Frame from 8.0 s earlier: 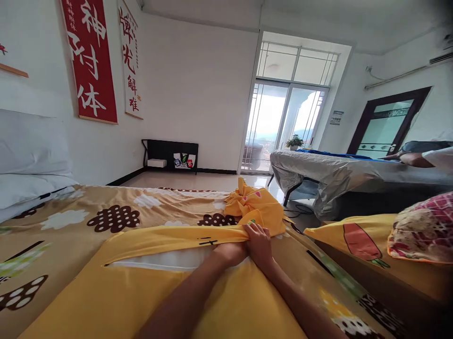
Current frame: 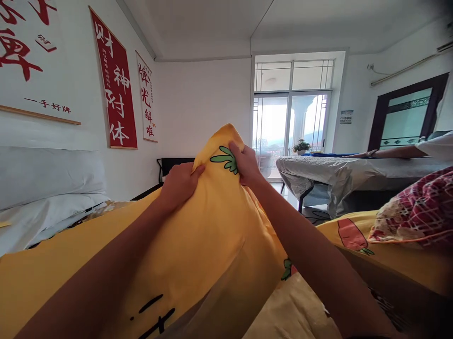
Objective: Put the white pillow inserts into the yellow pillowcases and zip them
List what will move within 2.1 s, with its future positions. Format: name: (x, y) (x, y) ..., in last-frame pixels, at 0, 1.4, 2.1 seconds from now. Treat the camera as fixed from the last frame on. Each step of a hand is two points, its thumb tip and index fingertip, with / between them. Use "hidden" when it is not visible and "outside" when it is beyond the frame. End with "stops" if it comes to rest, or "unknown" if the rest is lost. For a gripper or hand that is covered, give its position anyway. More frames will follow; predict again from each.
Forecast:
yellow carrot-print pillowcase: (180, 259) (160, 251) (144, 255)
left hand: (202, 165)/(195, 179) (202, 186)/(193, 195) (212, 229)/(214, 223)
right hand: (229, 142)/(231, 155) (206, 284)/(201, 276) (205, 285)/(208, 281)

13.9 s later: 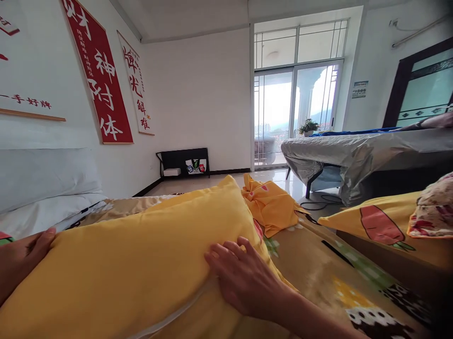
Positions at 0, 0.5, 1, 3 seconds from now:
yellow carrot-print pillowcase: (156, 264) (152, 267) (141, 264) (165, 273)
white pillow insert: (170, 318) (167, 306) (131, 318) hidden
right hand: (223, 276)/(207, 258) (236, 241)/(227, 238) (235, 242)/(224, 243) (248, 232)/(239, 223)

